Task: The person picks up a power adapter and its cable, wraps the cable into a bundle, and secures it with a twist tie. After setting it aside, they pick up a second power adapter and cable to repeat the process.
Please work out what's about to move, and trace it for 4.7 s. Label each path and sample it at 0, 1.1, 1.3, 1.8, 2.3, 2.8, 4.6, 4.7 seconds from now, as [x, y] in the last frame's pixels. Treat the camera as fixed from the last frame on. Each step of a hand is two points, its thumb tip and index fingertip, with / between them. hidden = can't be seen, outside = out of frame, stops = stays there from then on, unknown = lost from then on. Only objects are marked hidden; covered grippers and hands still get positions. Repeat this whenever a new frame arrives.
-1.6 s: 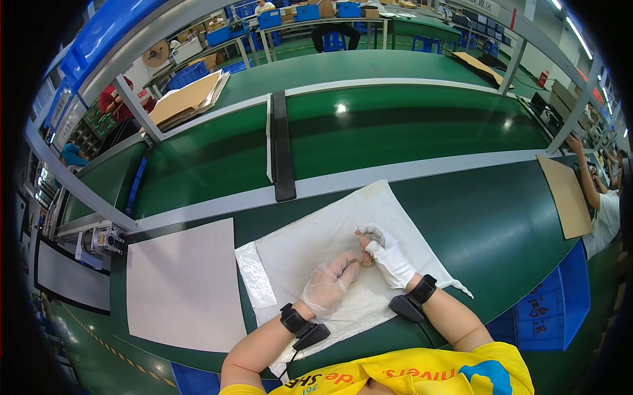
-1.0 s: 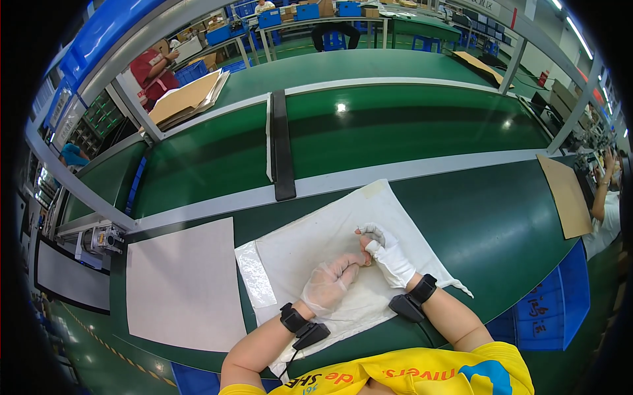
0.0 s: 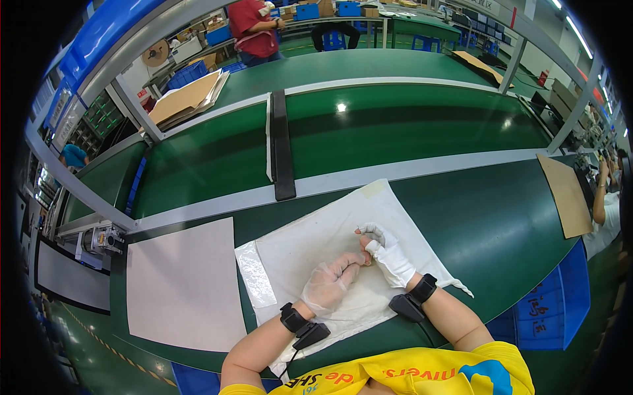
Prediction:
left hand: [356, 267]/[364, 262] [347, 257]/[351, 250] [349, 259]/[354, 251] [349, 258]/[344, 236] [351, 259]/[348, 237] [352, 260]/[348, 236] [364, 291]/[370, 257] [364, 293]/[370, 257]
right hand: [362, 239]/[356, 233] [362, 241]/[354, 233] [362, 241]/[355, 233] [361, 239]/[355, 233] [357, 244]/[352, 239] [356, 245]/[349, 242] [345, 264]/[329, 267] [344, 265]/[327, 269]

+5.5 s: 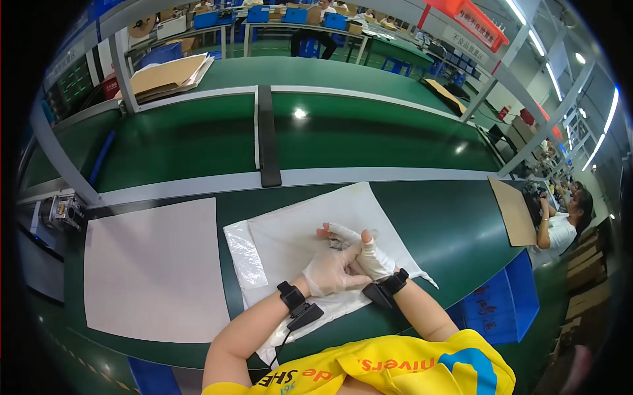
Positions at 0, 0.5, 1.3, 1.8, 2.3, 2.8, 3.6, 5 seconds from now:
left hand: [367, 281]/[369, 234] [362, 274]/[358, 233] [356, 272]/[338, 215] [352, 273]/[352, 242] [353, 278]/[355, 240] [352, 268]/[350, 233] [351, 265]/[348, 243] unknown
right hand: [370, 233]/[323, 228] [339, 225]/[313, 239] [339, 241]/[311, 223] [340, 240]/[310, 242] [323, 273]/[302, 255] [358, 218]/[316, 219] [338, 223]/[316, 220] unknown

